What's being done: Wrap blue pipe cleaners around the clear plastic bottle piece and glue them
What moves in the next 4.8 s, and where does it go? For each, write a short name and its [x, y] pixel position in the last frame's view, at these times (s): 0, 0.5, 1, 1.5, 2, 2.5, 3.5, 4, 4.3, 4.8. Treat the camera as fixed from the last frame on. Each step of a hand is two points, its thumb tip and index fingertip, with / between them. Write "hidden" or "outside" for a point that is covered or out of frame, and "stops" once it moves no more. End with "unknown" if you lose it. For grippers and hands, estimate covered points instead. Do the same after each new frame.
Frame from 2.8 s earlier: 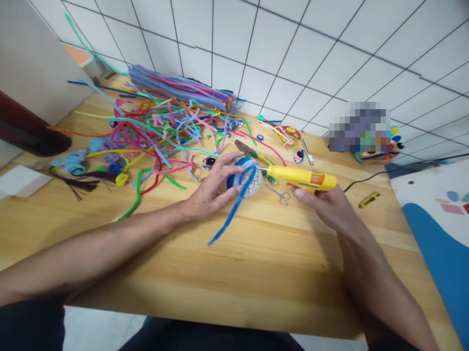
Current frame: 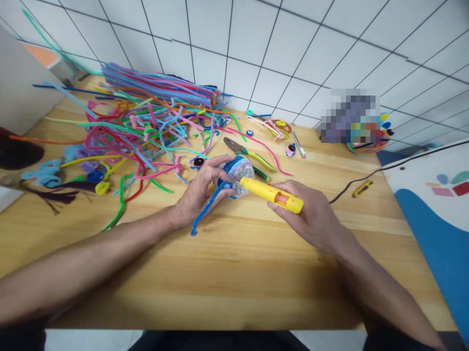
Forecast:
dark blue pipe cleaner: [209, 204] [207, 205] [209, 204] [209, 204] [210, 207] [211, 208] [212, 209] [220, 210] stops
right hand: [271, 202]/[266, 192] [270, 205]/[267, 199] [271, 204]/[268, 198] [271, 200]/[270, 193] [273, 199]/[272, 196] [273, 199]/[273, 199] stops

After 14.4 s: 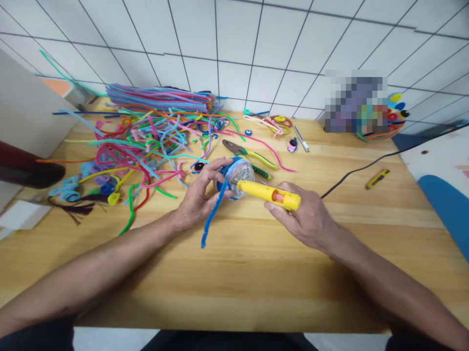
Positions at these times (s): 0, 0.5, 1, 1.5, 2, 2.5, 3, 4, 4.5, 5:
yellow hot glue gun: [270, 194] [268, 194] [268, 195] [362, 130] [345, 144] [337, 145] stops
dark blue pipe cleaner: [213, 213] [212, 212] [211, 211] [226, 214] [232, 219] [228, 218] [249, 228] [267, 208] [264, 208] [275, 210]
left hand: [233, 195]/[226, 184] [234, 196]/[226, 184] [234, 195]/[226, 183] [232, 193]/[230, 166] [233, 194]/[232, 169] [233, 194]/[232, 169] [244, 194]/[242, 168] [239, 190]/[242, 171] [241, 192]/[242, 172] [238, 190]/[243, 175]
right hand: [268, 201]/[274, 206] [267, 201]/[273, 206] [267, 202]/[273, 206] [337, 144]/[335, 151] [334, 149]/[332, 154] [338, 155]/[352, 148] [244, 195]/[237, 184] [246, 179]/[247, 181] stops

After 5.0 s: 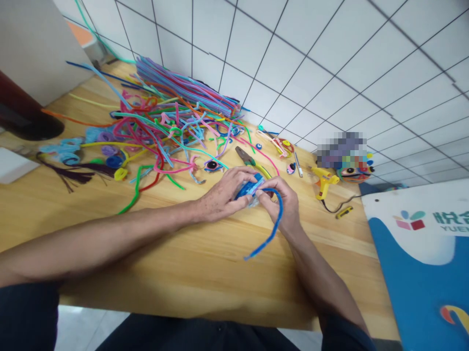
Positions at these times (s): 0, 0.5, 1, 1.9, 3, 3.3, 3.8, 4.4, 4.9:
dark blue pipe cleaner: [278, 221] [281, 220] [286, 218] [284, 221] [291, 223] [280, 222] [283, 225] [289, 224] [296, 216]
left hand: [251, 197]/[258, 186] [249, 195]/[255, 186] [252, 194]/[256, 188] [242, 164]/[235, 174] [250, 198]/[262, 177] [250, 199]/[260, 176] [252, 198]/[256, 174] [252, 202]/[261, 181] [252, 201]/[261, 183]

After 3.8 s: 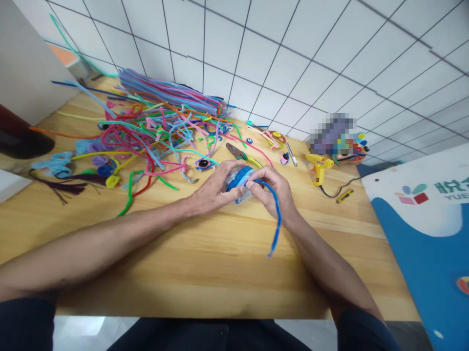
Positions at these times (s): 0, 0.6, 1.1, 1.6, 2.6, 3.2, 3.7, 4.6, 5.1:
yellow hot glue gun: [320, 165] [320, 165] [320, 165] [320, 165] [320, 165] [327, 159] [285, 183] [278, 186] [276, 187]
dark blue pipe cleaner: [278, 212] [284, 209] [290, 201] [295, 185] [278, 209] [273, 213] [273, 203] [258, 206] [255, 206]
left hand: [245, 189]/[246, 166] [245, 193]/[251, 171] [245, 192]/[252, 173] [244, 192]/[248, 170] [241, 189]/[242, 164] [241, 190]/[243, 165] [241, 185]/[240, 162] stops
right hand: [247, 183]/[250, 185] [245, 184]/[252, 185] [245, 184]/[252, 184] [248, 180]/[251, 180] [282, 176]/[284, 169] [315, 165]/[315, 166] [277, 198]/[276, 195] [274, 198]/[268, 198] [272, 198]/[266, 197]

